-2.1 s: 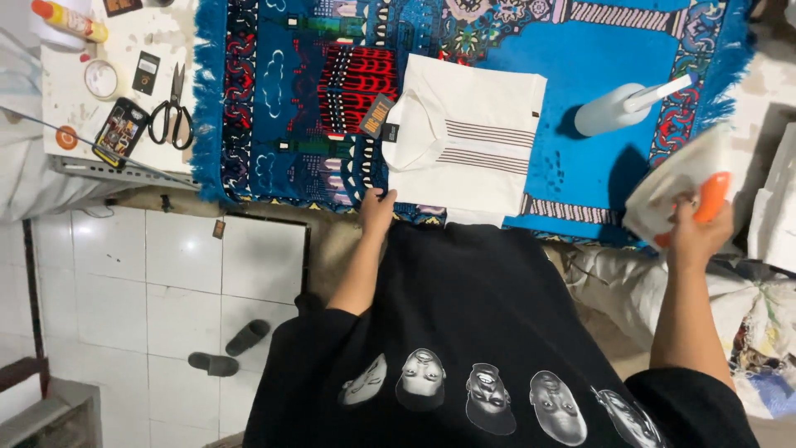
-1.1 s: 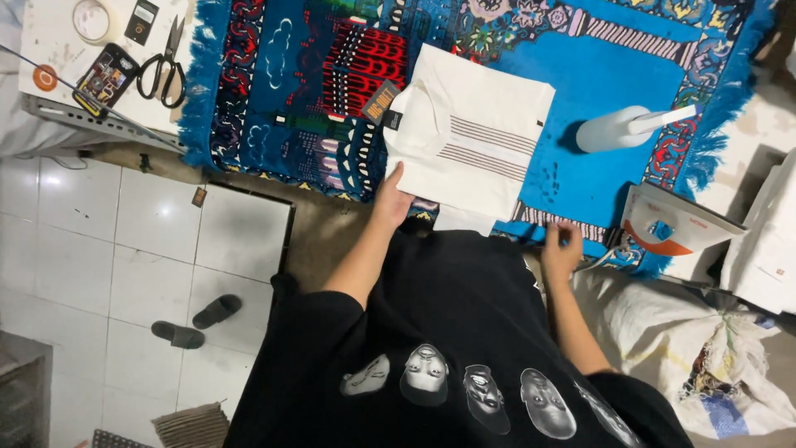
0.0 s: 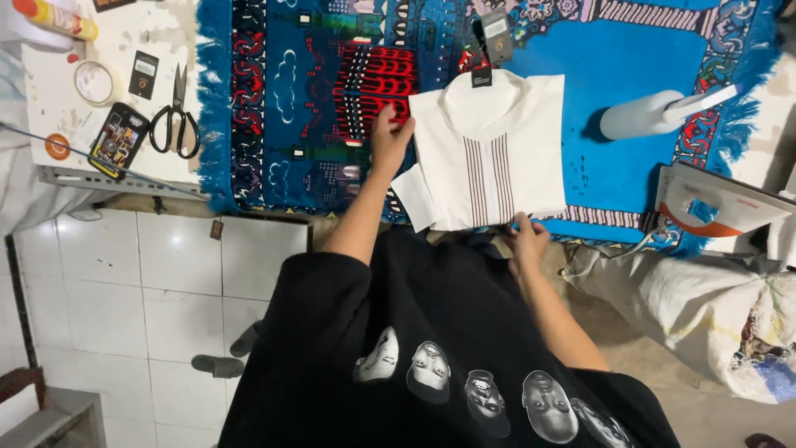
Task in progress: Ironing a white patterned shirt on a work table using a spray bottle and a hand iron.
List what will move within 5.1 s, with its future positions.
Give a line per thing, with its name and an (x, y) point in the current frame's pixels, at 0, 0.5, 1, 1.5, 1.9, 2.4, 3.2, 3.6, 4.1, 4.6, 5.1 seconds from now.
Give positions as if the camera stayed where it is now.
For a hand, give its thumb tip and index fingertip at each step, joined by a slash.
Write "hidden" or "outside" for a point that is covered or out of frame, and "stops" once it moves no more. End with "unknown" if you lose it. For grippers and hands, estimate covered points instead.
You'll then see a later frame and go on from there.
white and orange iron: (711, 207) (711, 207) (711, 207) (711, 207) (711, 207) (711, 207) (711, 207) (711, 207) (711, 207) (722, 203) (555, 211)
white spray bottle: (650, 115) (650, 115) (650, 102) (586, 240) (563, 245) (560, 213) (644, 150) (651, 115) stops
left hand: (415, 119)/(391, 105) (415, 189)/(403, 170) (401, 184)/(368, 187) (404, 214)/(384, 211) (462, 227)/(457, 197) (445, 221)/(436, 192) (508, 236)/(516, 202) (505, 233)/(512, 198) (500, 233)/(516, 208) (492, 222)/(514, 198) (492, 215)/(496, 185)
right hand: (516, 212)/(533, 222) (531, 204)/(552, 185) (665, 66)/(719, 57) (559, 239)/(569, 221) (540, 239)/(555, 225) (545, 196)/(552, 190) (636, 133)/(675, 125) (619, 115)/(720, 93) (551, 198)/(579, 178) (683, 202)/(699, 207) (564, 219)/(565, 211)

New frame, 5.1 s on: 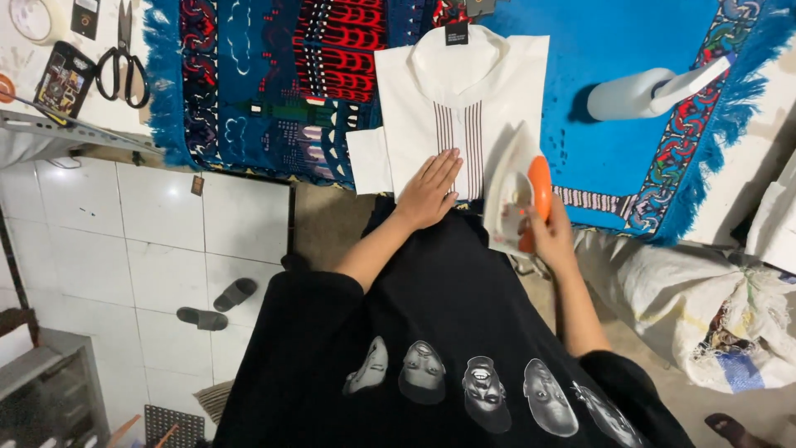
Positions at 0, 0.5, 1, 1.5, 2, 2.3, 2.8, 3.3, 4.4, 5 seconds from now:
white and orange iron: (520, 193) (513, 123) (506, 186) (541, 128) (541, 191) (533, 202) (540, 193) (528, 92) (563, 69) (544, 68)
left hand: (459, 192)/(464, 160) (456, 185)/(459, 153) (456, 186)/(460, 153) (455, 187)/(458, 154) (461, 182)/(469, 150) (486, 168)/(501, 152) (543, 28)/outside (433, 179)/(434, 146) (492, 85)/(486, 70) (489, 74)/(484, 74)
right hand: (531, 202)/(535, 193) (513, 116)/(528, 122) (506, 193)/(524, 197) (547, 123)/(563, 128) (542, 194)/(559, 197) (531, 213)/(544, 217) (531, 212)/(543, 218) (528, 97)/(546, 106) (570, 61)/(584, 71) (546, 75)/(561, 78)

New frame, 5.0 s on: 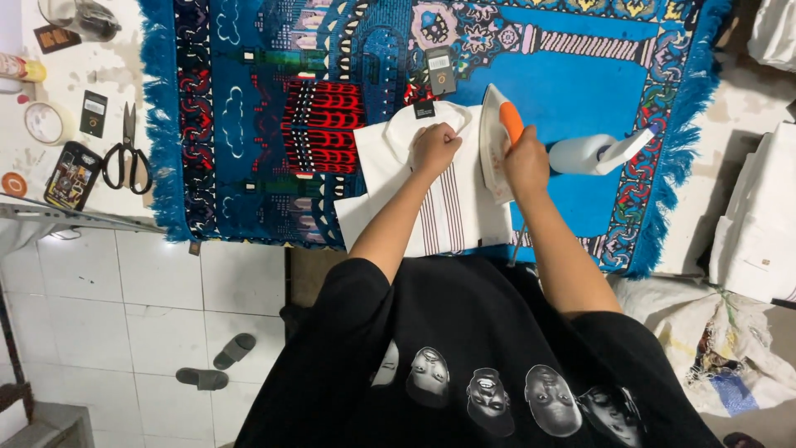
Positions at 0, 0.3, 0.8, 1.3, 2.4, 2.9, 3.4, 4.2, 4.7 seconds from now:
white and orange iron: (501, 139) (522, 139) (513, 234) (542, 237) (493, 235) (488, 169) (502, 189) (486, 230) (481, 228)
left hand: (458, 138)/(454, 138) (459, 138)/(456, 137) (457, 137)/(452, 137) (434, 167)/(434, 158) (432, 235)/(428, 206) (435, 235)/(425, 202) (434, 216)/(431, 195) (460, 153)/(441, 137) (450, 140)/(445, 142)
right hand: (506, 141)/(520, 142) (517, 136)/(536, 139) (520, 243)/(534, 243) (535, 250)/(561, 250) (495, 243)/(513, 241) (493, 170)/(510, 170) (511, 199)/(524, 186) (487, 238)/(504, 226) (482, 239)/(497, 223)

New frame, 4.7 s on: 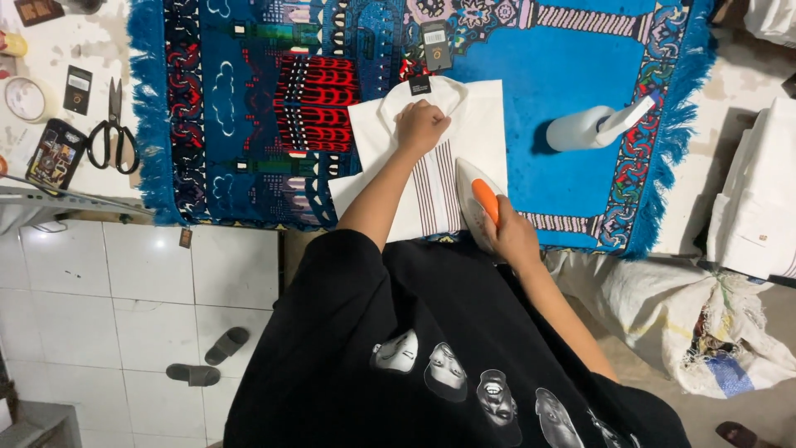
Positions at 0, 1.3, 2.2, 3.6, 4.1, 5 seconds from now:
white and orange iron: (480, 205) (502, 117) (486, 175) (500, 110) (491, 223) (499, 127)
left hand: (448, 118)/(443, 120) (450, 154)/(449, 129) (451, 220)/(453, 185) (360, 205)/(342, 203) (360, 206)/(340, 197) (384, 208)/(374, 178)
right hand: (482, 216)/(496, 200) (505, 102)/(523, 107) (488, 172)/(506, 175) (504, 89)/(523, 97) (493, 226)/(512, 221) (503, 118)/(523, 120)

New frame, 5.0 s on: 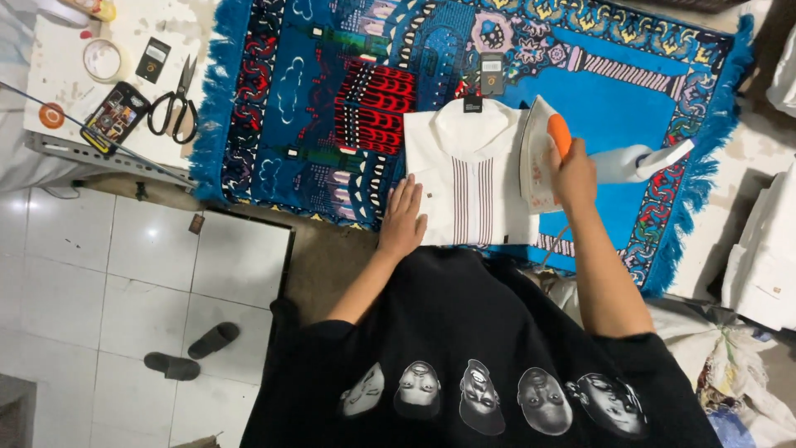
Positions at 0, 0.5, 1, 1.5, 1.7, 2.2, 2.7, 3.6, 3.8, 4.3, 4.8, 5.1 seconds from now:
white and orange iron: (545, 152) (527, 211) (543, 201) (547, 235) (489, 246) (438, 241) (433, 254) (436, 241) (448, 255) (426, 217) (433, 210) (445, 225)
left hand: (424, 213)/(421, 183) (428, 219)/(428, 186) (420, 214)/(418, 181) (410, 209)/(410, 178) stops
right hand: (551, 144)/(567, 149) (532, 206)/(546, 211) (551, 193)/(567, 202) (551, 243)/(562, 243) (489, 265)/(504, 252) (427, 256)/(445, 254) (425, 270)/(442, 269) (424, 253)/(440, 262) (436, 266)/(450, 279) (423, 223)/(440, 234) (429, 209)/(447, 225) (438, 227)/(458, 243)

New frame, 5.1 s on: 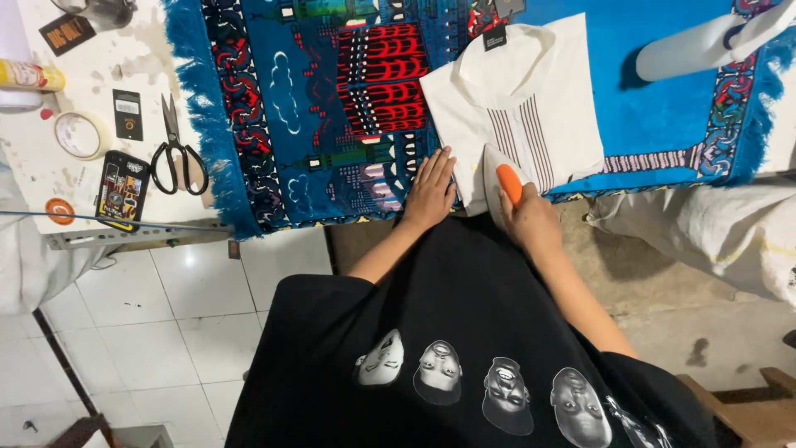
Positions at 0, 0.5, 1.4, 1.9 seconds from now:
white and orange iron: (505, 188) (575, 209) (737, 124) (715, 129)
left hand: (455, 183)/(456, 157) (454, 186)/(453, 158) (483, 156)/(462, 159) (485, 148)/(467, 135)
right hand: (500, 194)/(523, 202) (572, 210)/(583, 213) (720, 140)/(764, 119) (678, 151)/(738, 160)

